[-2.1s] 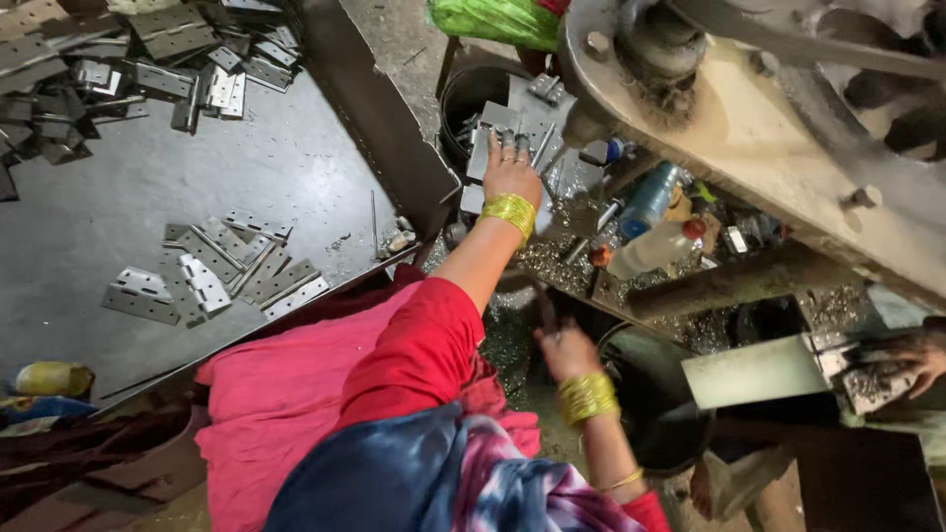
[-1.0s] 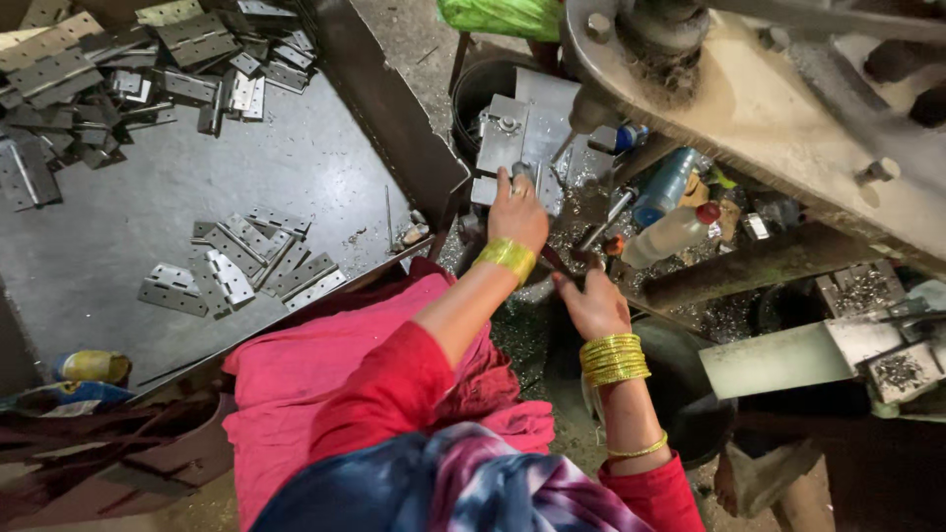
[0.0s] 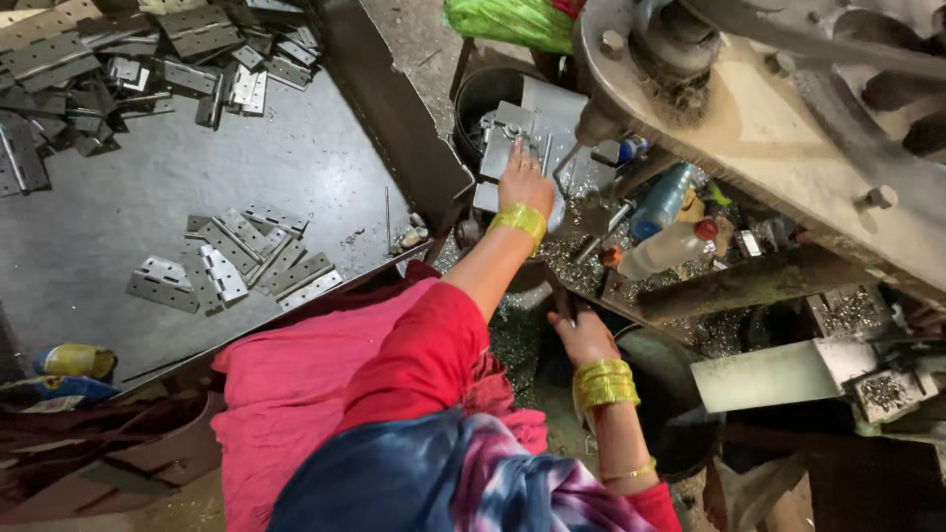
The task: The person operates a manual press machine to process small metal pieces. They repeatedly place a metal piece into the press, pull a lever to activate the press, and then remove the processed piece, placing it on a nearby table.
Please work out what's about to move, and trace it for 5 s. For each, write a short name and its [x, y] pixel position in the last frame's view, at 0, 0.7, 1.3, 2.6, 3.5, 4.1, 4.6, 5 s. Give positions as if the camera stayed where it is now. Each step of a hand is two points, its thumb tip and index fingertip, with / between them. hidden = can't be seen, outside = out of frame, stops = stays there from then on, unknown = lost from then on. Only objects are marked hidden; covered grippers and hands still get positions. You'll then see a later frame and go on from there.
press lever with dark pipe handle: [560, 296] [551, 312] [560, 294] [556, 288] [560, 295] [547, 322] [564, 275] [573, 285]
steel butt hinge: [544, 157] [551, 147] [555, 146] [550, 138] [557, 116] [565, 90] hidden hidden
steel butt hinge: [301, 276] [301, 276] [310, 260] [538, 184] [542, 157] [554, 144] [531, 214] [558, 198]
left hand: [541, 190]/[532, 184] [552, 184]/[542, 166] [327, 264]/[315, 249] [547, 219]/[532, 216] [540, 189]/[531, 185] [546, 181]/[540, 162] [511, 242]/[525, 229] [568, 194]/[565, 183]
right hand: [547, 327]/[563, 331] [538, 338]/[549, 345] [558, 320]/[585, 319] [554, 317]/[571, 304] [546, 330]/[560, 334] [538, 339]/[555, 334] [579, 257]/[617, 250] [584, 266]/[617, 249]

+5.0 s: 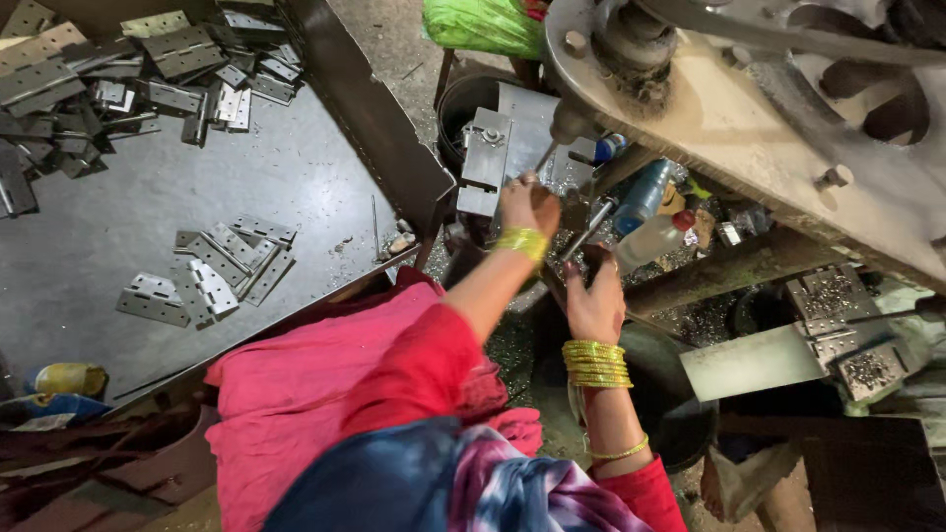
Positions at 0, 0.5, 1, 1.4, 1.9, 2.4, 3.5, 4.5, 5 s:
press lever with dark pipe handle: [559, 284] [546, 282] [548, 300] [548, 301] [538, 321] [542, 299] [538, 314] [546, 286] [545, 297]
steel butt hinge: [540, 199] [522, 187] [524, 173] [527, 158] [535, 150] [532, 151] [532, 151] [533, 139] [534, 140]
steel butt hinge: [260, 272] [260, 272] [260, 272] [260, 272] [260, 272] [238, 256] [512, 213] [520, 182] [519, 183]
left hand: [550, 195]/[546, 184] [537, 211]/[523, 200] [532, 200]/[518, 193] [525, 193]/[516, 185] [536, 182]/[524, 161] [282, 253]/[256, 247] [522, 255]/[513, 246] [538, 218]/[519, 199] [524, 218]/[511, 202]
right hand: [568, 264]/[600, 246] [548, 307]/[564, 307] [539, 330]/[555, 340] [538, 333]/[554, 330] [540, 339]/[554, 337] [541, 332]/[560, 333] [533, 333]/[552, 328] [536, 308]/[560, 308] [534, 328]/[553, 329]

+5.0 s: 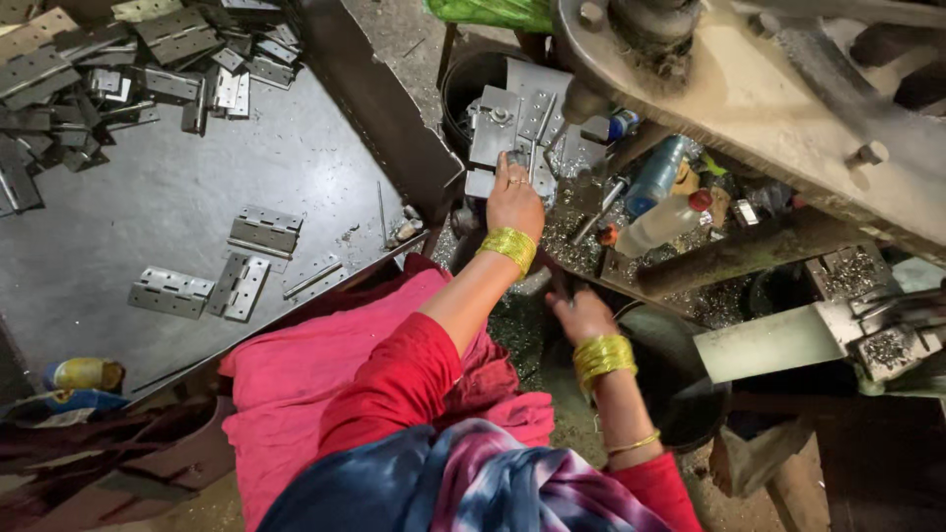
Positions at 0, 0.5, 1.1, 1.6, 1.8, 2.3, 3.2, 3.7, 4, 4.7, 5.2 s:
press lever with dark pipe handle: [556, 279] [544, 304] [555, 290] [554, 278] [557, 255] [565, 266] [546, 308] [548, 301] [550, 300] [558, 280] [557, 291]
steel butt hinge: [544, 117] [548, 101] [552, 82] hidden hidden hidden hidden hidden hidden hidden hidden
steel butt hinge: [531, 164] [534, 149] [536, 135] [539, 133] [528, 181] [543, 178] [534, 168] [533, 153] [537, 136] [539, 128] [539, 128]
left hand: [535, 199]/[520, 183] [541, 186]/[524, 159] [534, 168]/[526, 149] [532, 167]/[529, 148] [515, 203]/[517, 188] [549, 180]/[556, 177] [539, 200]/[520, 177] [537, 189]/[526, 175] [542, 176]/[530, 159] [462, 217]/[467, 205] [270, 247]/[241, 231]
right hand: [546, 311]/[564, 311] [541, 317]/[557, 297] [545, 320]/[561, 310] [556, 302]/[579, 306] [575, 248]/[609, 227] [569, 257]/[602, 237] [547, 320]/[560, 307] [547, 318]/[564, 312] [549, 317]/[564, 314] [553, 318]/[567, 319] [553, 320]/[574, 327]

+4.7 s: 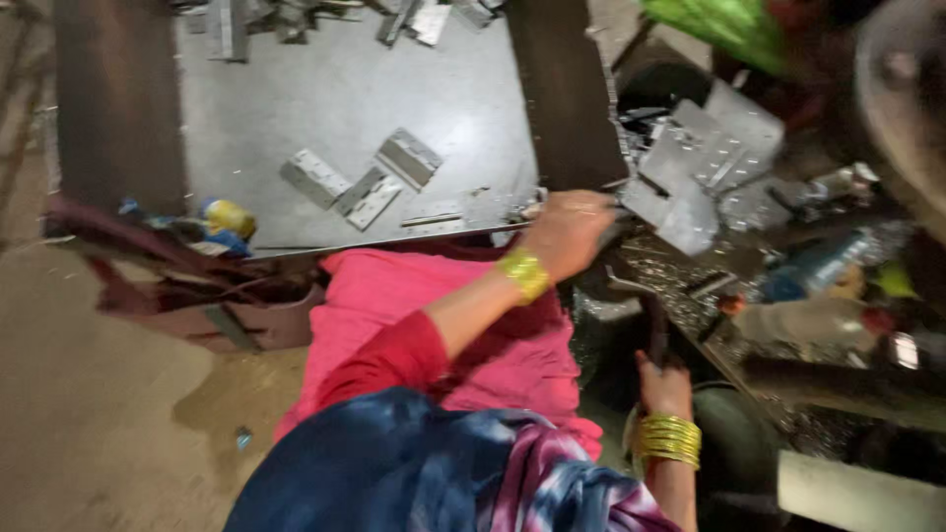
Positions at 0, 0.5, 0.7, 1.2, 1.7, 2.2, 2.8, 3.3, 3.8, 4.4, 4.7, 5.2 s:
press lever with dark pipe handle: [656, 325] [648, 334] [640, 335] [704, 307] [670, 315] [628, 342] [637, 337] [653, 327] [669, 302] [680, 309] [674, 309] [655, 329]
steel butt hinge: [723, 164] [723, 164] [723, 164] [723, 164] [723, 164] [741, 149] [748, 139] [760, 124] hidden hidden hidden hidden
steel butt hinge: [409, 158] [410, 158] [405, 158] [592, 281] [694, 215] [699, 196] [706, 185] [720, 165] [705, 188] [705, 213] [689, 213] [696, 193]
left hand: [598, 224]/[609, 214] [403, 175]/[385, 150] [408, 161]/[409, 156] [554, 282]/[564, 238] [672, 241]/[669, 227] [669, 235]/[659, 227] [687, 218]/[677, 215] [686, 206]/[687, 189] [671, 222]/[677, 204] [712, 200]/[706, 204] [683, 254]/[671, 239] [680, 236]/[667, 230]
right hand: [631, 358]/[642, 366] [628, 360]/[645, 376] [624, 353]/[638, 364] [594, 276]/[603, 259] [667, 337]/[681, 327] [616, 354]/[638, 353] [623, 359]/[630, 364] [623, 356]/[636, 366] [680, 321]/[742, 324] [686, 316]/[733, 308] [667, 323]/[681, 333] [633, 356]/[652, 360]

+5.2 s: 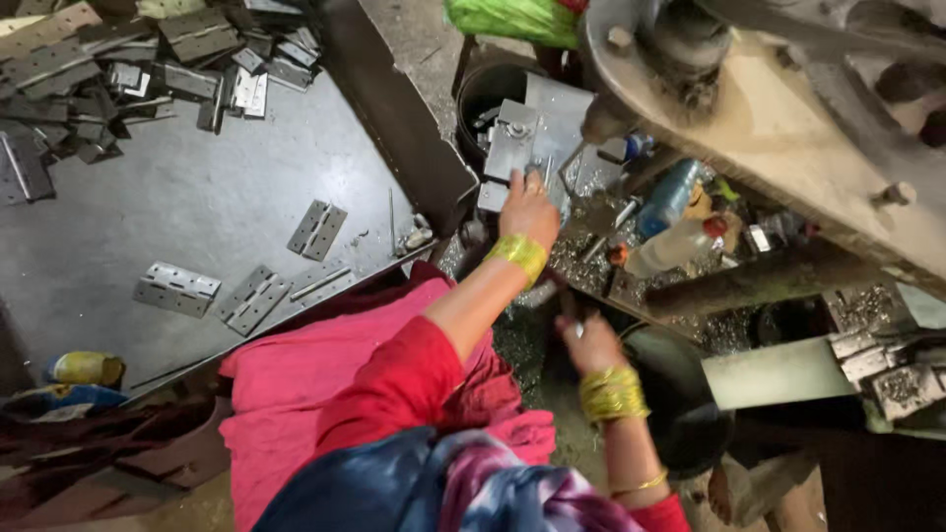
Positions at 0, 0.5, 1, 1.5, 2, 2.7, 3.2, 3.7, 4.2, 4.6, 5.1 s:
press lever with dark pipe handle: [566, 301] [567, 291] [558, 316] [556, 303] [585, 333] [574, 254] [566, 282] [563, 298] [551, 320] stops
steel butt hinge: [545, 176] [548, 155] [553, 143] [560, 145] [560, 145] [560, 145] [560, 132] [560, 132] [565, 119] [569, 108] [567, 95]
steel butt hinge: [253, 300] [253, 300] [253, 300] [253, 300] [289, 265] [551, 197] [550, 178] [550, 178] [551, 167] [551, 154] [557, 141]
left hand: [549, 216]/[538, 214] [548, 194]/[541, 181] [552, 184]/[543, 163] [366, 262]/[365, 240] [302, 273]/[295, 252] [537, 226]/[539, 221] [557, 209]/[539, 206] [555, 221]/[537, 216] [559, 215]/[538, 190] [548, 189]/[538, 163] [549, 185]/[545, 155]
right hand: [558, 334]/[576, 329] [558, 331]/[579, 338] [558, 336]/[573, 335] [553, 328]/[575, 330] [528, 320]/[551, 296] [572, 264]/[590, 247] [558, 311]/[579, 308] [552, 330]/[566, 328] [553, 325]/[568, 325] [553, 329]/[568, 327] [537, 338]/[552, 330]

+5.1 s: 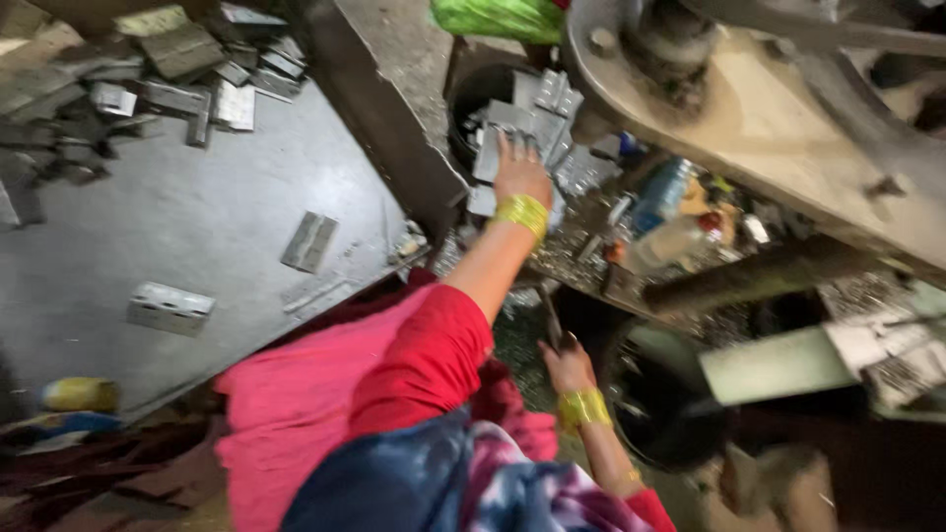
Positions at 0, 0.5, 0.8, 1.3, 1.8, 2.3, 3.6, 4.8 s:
press lever with dark pipe handle: [551, 319] [577, 292] [578, 299] [562, 286] [556, 313] [554, 323] [566, 266] [561, 300]
steel butt hinge: [548, 140] [530, 218] [570, 205] [538, 181] [541, 168] [542, 159] [543, 146] [546, 147]
steel butt hinge: [309, 241] [309, 241] [309, 241] [309, 241] [309, 241] [309, 241] [320, 228] [532, 196]
left hand: [543, 186]/[537, 156] [518, 248]/[529, 238] [582, 185]/[584, 181] [552, 211]/[535, 202] [549, 210]/[533, 193] [539, 189]/[532, 167] [340, 246]/[323, 207] [533, 232]/[522, 230]
right hand: [538, 343]/[553, 334] [592, 269]/[623, 251] [596, 275]/[623, 257] [555, 316]/[572, 314] [548, 336]/[569, 327] [544, 336]/[569, 323] [587, 260]/[614, 247] [547, 318]/[575, 304]

